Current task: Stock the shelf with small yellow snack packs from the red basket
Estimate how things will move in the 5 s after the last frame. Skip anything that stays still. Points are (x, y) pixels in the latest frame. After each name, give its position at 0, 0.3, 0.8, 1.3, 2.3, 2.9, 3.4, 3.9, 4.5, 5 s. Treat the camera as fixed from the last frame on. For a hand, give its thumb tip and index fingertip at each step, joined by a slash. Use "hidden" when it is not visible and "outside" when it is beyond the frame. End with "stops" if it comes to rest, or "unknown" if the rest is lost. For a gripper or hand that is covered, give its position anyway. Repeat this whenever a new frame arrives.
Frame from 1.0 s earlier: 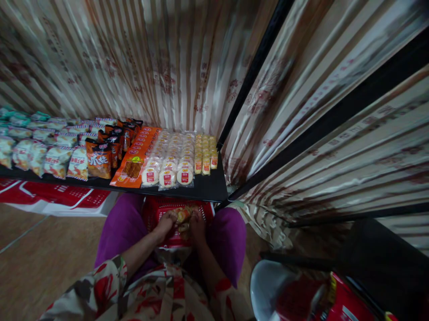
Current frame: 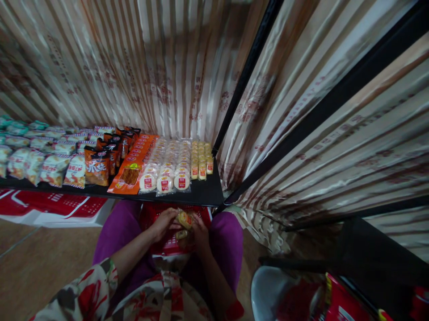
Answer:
small yellow snack pack: (184, 219) (188, 214) (190, 212) (195, 206) (207, 185) (213, 179) (213, 171) stops
left hand: (180, 212)/(178, 215) (185, 209)/(184, 210) (189, 210)/(187, 206) (192, 205)/(192, 202) (202, 189)/(204, 184) (206, 187)/(207, 179) (205, 184)/(205, 178) unknown
right hand: (193, 222)/(192, 214) (195, 221)/(193, 213) (194, 219)/(193, 213) (196, 214)/(197, 208) (206, 194)/(210, 185) (212, 183)/(218, 176) (213, 177)/(219, 170) (212, 175)/(216, 168) (212, 177)/(215, 170) (212, 178)/(216, 171)

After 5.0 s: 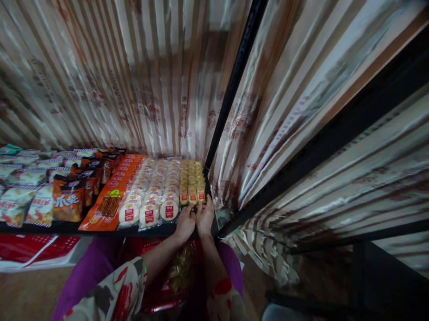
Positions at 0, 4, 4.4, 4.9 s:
small yellow snack pack: hidden (169, 251) (169, 257) (168, 264)
left hand: (192, 214)/(194, 205) (170, 256)/(168, 256) (167, 263)/(167, 261) (163, 268)/(164, 266)
right hand: (203, 204)/(207, 194) (169, 261)/(165, 253) (176, 261)/(171, 253) (178, 263)/(173, 252)

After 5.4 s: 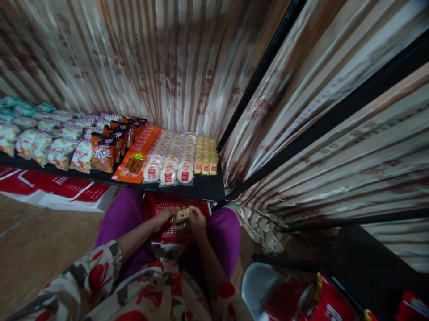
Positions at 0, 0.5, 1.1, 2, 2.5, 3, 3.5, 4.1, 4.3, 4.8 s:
small yellow snack pack: (182, 216) (182, 215) (184, 210) (189, 210) (194, 207) (200, 196) (204, 187) (203, 181) (202, 178) (201, 170)
left hand: (177, 215)/(180, 213) (176, 213)/(181, 209) (179, 203)/(183, 207) (185, 208)/(186, 207) (193, 211)/(190, 209) (199, 202)/(196, 200) (201, 195)/(203, 194) (201, 185)/(205, 185) (200, 184)/(202, 180) (201, 181)/(201, 176)
right hand: (191, 212)/(188, 208) (191, 212)/(187, 210) (188, 215)/(187, 209) (196, 207)/(197, 206) (197, 201)/(200, 195) (203, 200)/(204, 195) (209, 194)/(208, 187) (205, 187)/(206, 179) (204, 184)/(205, 178) (203, 180)/(204, 172)

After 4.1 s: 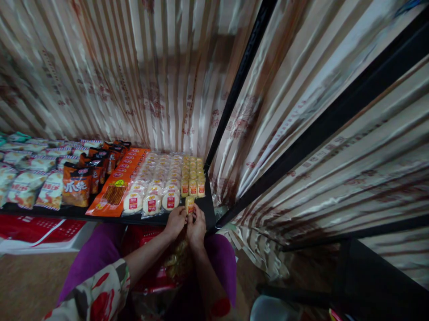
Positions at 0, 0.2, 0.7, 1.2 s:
small yellow snack pack: (190, 206) (188, 203) (187, 193) (186, 193)
left hand: (187, 212)/(191, 212) (186, 210)/(188, 205) (187, 207)/(187, 200) (186, 206)/(189, 202)
right hand: (191, 214)/(193, 204) (191, 210)/(192, 202) (190, 205)/(190, 195) (190, 206)/(189, 196)

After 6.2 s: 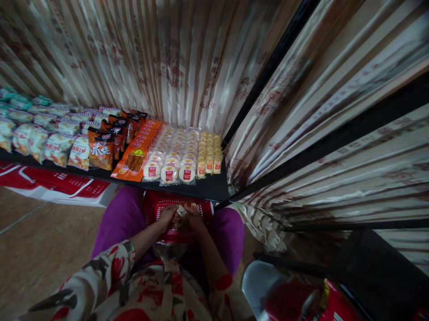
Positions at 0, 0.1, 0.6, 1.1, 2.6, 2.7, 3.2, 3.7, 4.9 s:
small yellow snack pack: (182, 211) (181, 211) (181, 210) (183, 212) (185, 213) (186, 212) (190, 210) (195, 208) (208, 190)
left hand: (179, 205)/(178, 211) (178, 205)/(177, 210) (175, 205)/(175, 208) (175, 207)/(177, 208) (178, 205)/(179, 206) (178, 206)/(180, 205) (184, 212)/(183, 207) (192, 213)/(190, 207) (204, 197)/(203, 194)
right hand: (181, 211)/(180, 208) (183, 211)/(181, 207) (187, 214)/(185, 209) (187, 215)/(186, 212) (196, 223)/(190, 215) (198, 222)/(191, 215) (202, 215)/(196, 209) (203, 207)/(201, 205) (209, 195)/(212, 188)

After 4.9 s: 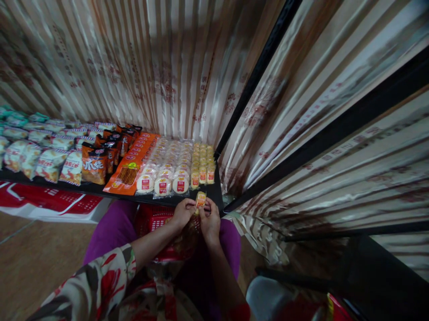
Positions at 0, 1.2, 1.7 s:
small yellow snack pack: (200, 202) (206, 182) (204, 181)
left hand: (197, 209)/(196, 206) (202, 196)/(204, 186) (201, 194)/(203, 184)
right hand: (202, 207)/(205, 199) (208, 189)/(210, 181) (207, 187)/(208, 180)

